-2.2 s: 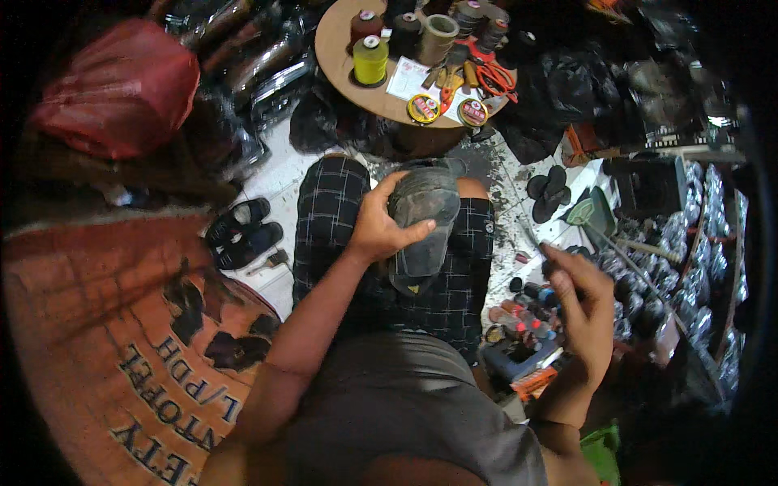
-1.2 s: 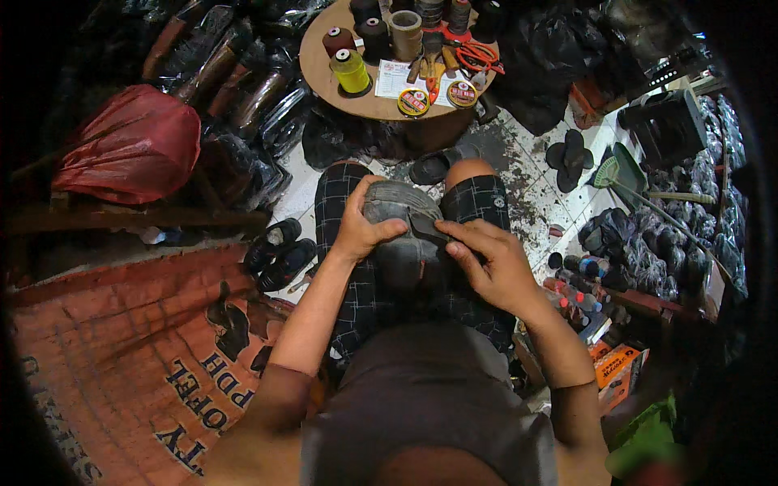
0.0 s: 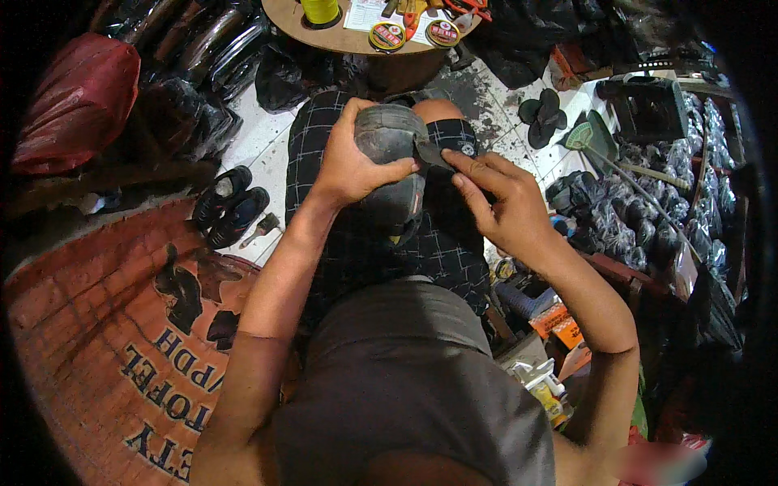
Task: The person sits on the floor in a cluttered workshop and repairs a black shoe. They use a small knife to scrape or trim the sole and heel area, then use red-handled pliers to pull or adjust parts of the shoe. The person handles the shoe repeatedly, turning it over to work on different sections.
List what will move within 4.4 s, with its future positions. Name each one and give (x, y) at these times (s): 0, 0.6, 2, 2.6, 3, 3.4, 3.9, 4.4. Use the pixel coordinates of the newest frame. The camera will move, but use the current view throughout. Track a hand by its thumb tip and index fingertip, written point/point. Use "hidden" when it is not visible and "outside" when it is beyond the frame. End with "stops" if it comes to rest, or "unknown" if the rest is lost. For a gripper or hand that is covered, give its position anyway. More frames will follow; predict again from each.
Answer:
worn black shoe: (391, 170) (391, 173) (355, 89) (355, 91) (368, 103) (376, 151) (375, 159) (384, 151)
small dark knife: (442, 164) (433, 145) (416, 32) (393, 27) (385, 22) (425, 150) (414, 159) (424, 137)
left hand: (413, 164)/(386, 116) (412, 156)/(381, 111) (366, 60)/(333, 39) (364, 65)/(341, 44) (371, 72)/(347, 46) (387, 145)/(349, 99) (396, 161)/(357, 112) (406, 148)/(366, 104)
right hand: (456, 179)/(447, 156) (449, 163)/(437, 149) (394, 56)/(423, 36) (381, 53)/(401, 25) (384, 48)/(400, 20) (447, 168)/(434, 124) (437, 177)/(419, 145) (441, 156)/(425, 128)

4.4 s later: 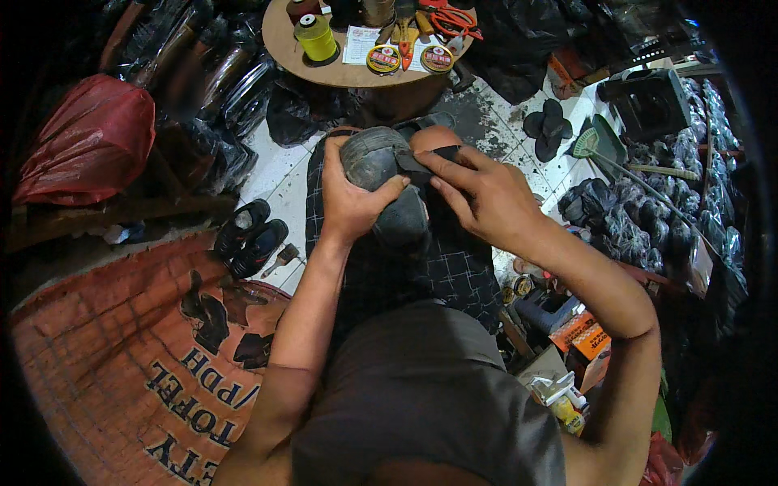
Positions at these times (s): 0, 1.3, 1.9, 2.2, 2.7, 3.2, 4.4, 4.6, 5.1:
worn black shoe: (387, 182) (371, 186) (388, 148) (389, 160) (372, 163) (367, 156) (376, 162) stops
small dark knife: (421, 166) (405, 167) (417, 130) (422, 138) (401, 131) (388, 124) (411, 123) (390, 127) (402, 128)
left hand: (407, 178)/(366, 140) (386, 181)/(348, 138) (398, 143)/(370, 104) (402, 150)/(370, 112) (387, 145)/(349, 113) (382, 142)/(345, 112) (389, 144)/(352, 113) stops
right hand: (437, 183)/(421, 158) (421, 183)/(403, 152) (435, 153)/(419, 120) (437, 162)/(422, 130) (411, 136)/(391, 112) (406, 139)/(391, 122) (406, 129)/(393, 110) (407, 138)/(389, 113) (408, 134)/(395, 120)

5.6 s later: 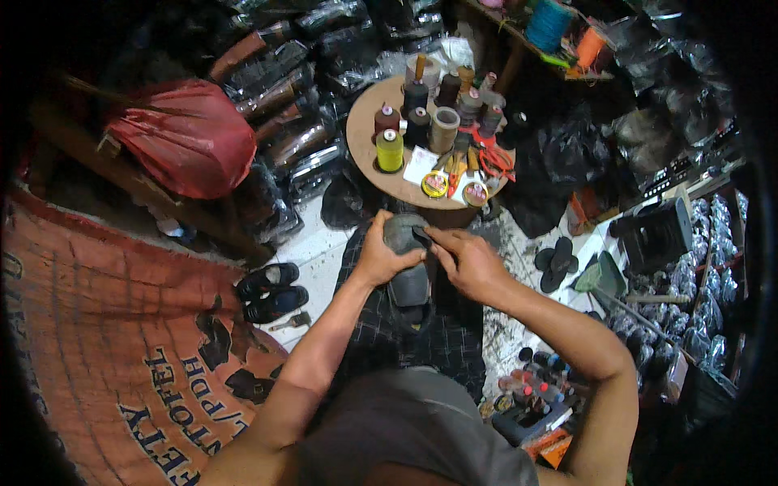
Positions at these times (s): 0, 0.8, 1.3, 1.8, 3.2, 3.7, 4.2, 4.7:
worn black shoe: (410, 266) (413, 269) (412, 269) (414, 270) (424, 269) (416, 277) (419, 276) (421, 280)
small dark knife: (427, 237) (432, 237) (434, 235) (448, 238) (521, 205) (481, 235) (487, 248) (455, 247)
left hand: (423, 257)/(402, 225) (427, 257)/(406, 224) (427, 256)/(405, 225) (414, 232)/(410, 225) (438, 256)/(415, 220) (428, 257)/(410, 229) (433, 261)/(415, 225) (440, 265)/(417, 231)
right hand: (435, 250)/(429, 226) (442, 247)/(433, 230) (442, 241)/(432, 237) (450, 231)/(436, 233) (535, 230)/(523, 202) (481, 259)/(487, 237) (482, 256)/(493, 238) (470, 263)/(457, 240)

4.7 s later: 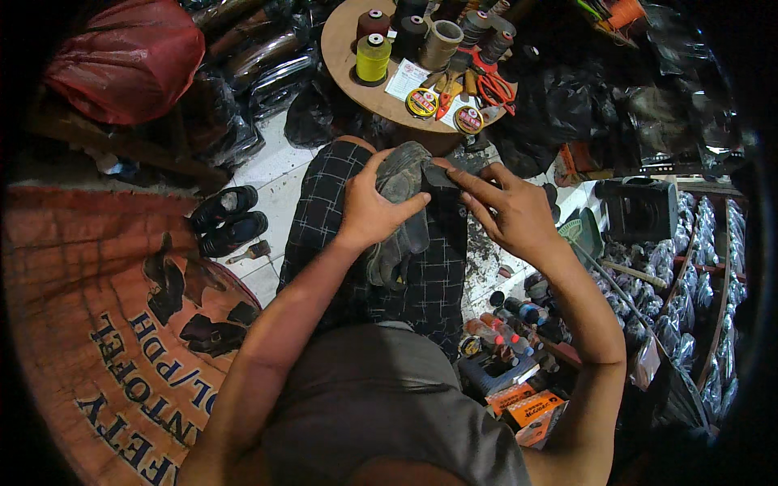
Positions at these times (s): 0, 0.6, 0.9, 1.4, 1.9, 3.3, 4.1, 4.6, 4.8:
left hand: (425, 198)/(399, 154) (430, 204)/(408, 158) (428, 202)/(406, 158) (426, 200)/(403, 156) (425, 206)/(411, 156) (429, 211)/(415, 150) stops
right hand: (464, 201)/(452, 171) (472, 200)/(443, 168) (456, 188)/(438, 160) (454, 180)/(449, 160) (451, 174)/(439, 158) (467, 199)/(445, 170) (448, 190)/(440, 173) (478, 198)/(464, 174) (466, 195)/(452, 172)

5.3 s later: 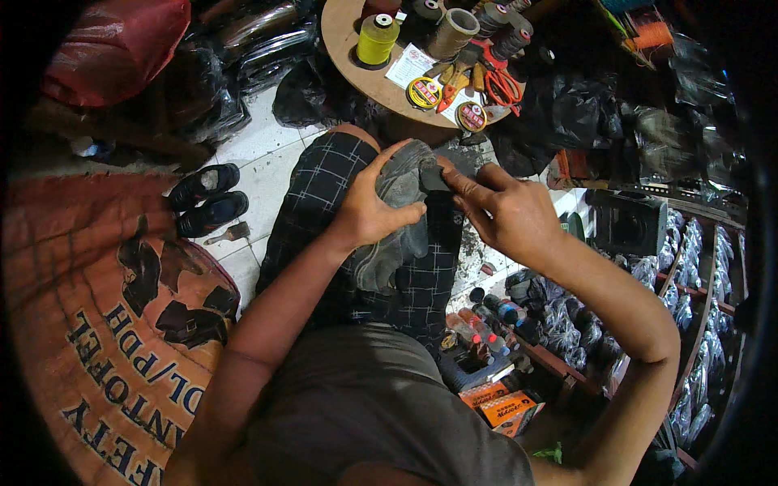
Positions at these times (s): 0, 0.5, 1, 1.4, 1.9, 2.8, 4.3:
small dark knife: (440, 181) (440, 173) (433, 173) (431, 172) (432, 165) (425, 172) (429, 181)
left hand: (421, 209)/(413, 145) (420, 208)/(410, 147) (419, 206)/(408, 144) (420, 206)/(407, 145) (419, 206)/(409, 143) (410, 209)/(404, 147) (412, 193)/(400, 141)
right hand: (460, 207)/(448, 175) (463, 194)/(447, 163) (449, 188)/(438, 162) (446, 189)/(436, 163) (443, 177)/(430, 164) (439, 189)/(431, 172) (449, 207)/(462, 197)

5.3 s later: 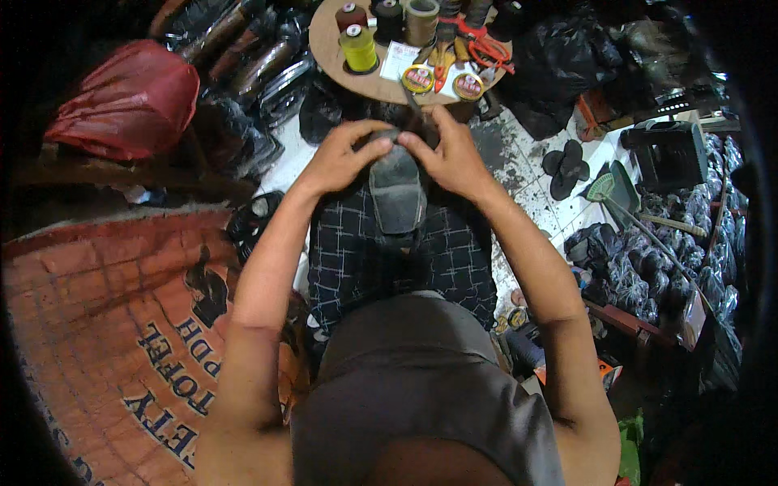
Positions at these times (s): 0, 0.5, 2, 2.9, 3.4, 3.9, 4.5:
small dark knife: (419, 112) (427, 110) (435, 164) (419, 150) (421, 138) (419, 138) (422, 83)
left hand: (388, 142)/(388, 133) (388, 126)/(390, 126) (395, 127)/(389, 127) (419, 175)/(393, 131) (418, 173)/(393, 129) (419, 174)/(392, 130) (391, 137)/(388, 132)
right hand: (403, 138)/(417, 113) (400, 125)/(419, 112) (456, 186)/(445, 155) (436, 163)/(426, 138) (441, 156)/(431, 148) (434, 147)/(427, 141) (420, 100)/(428, 109)

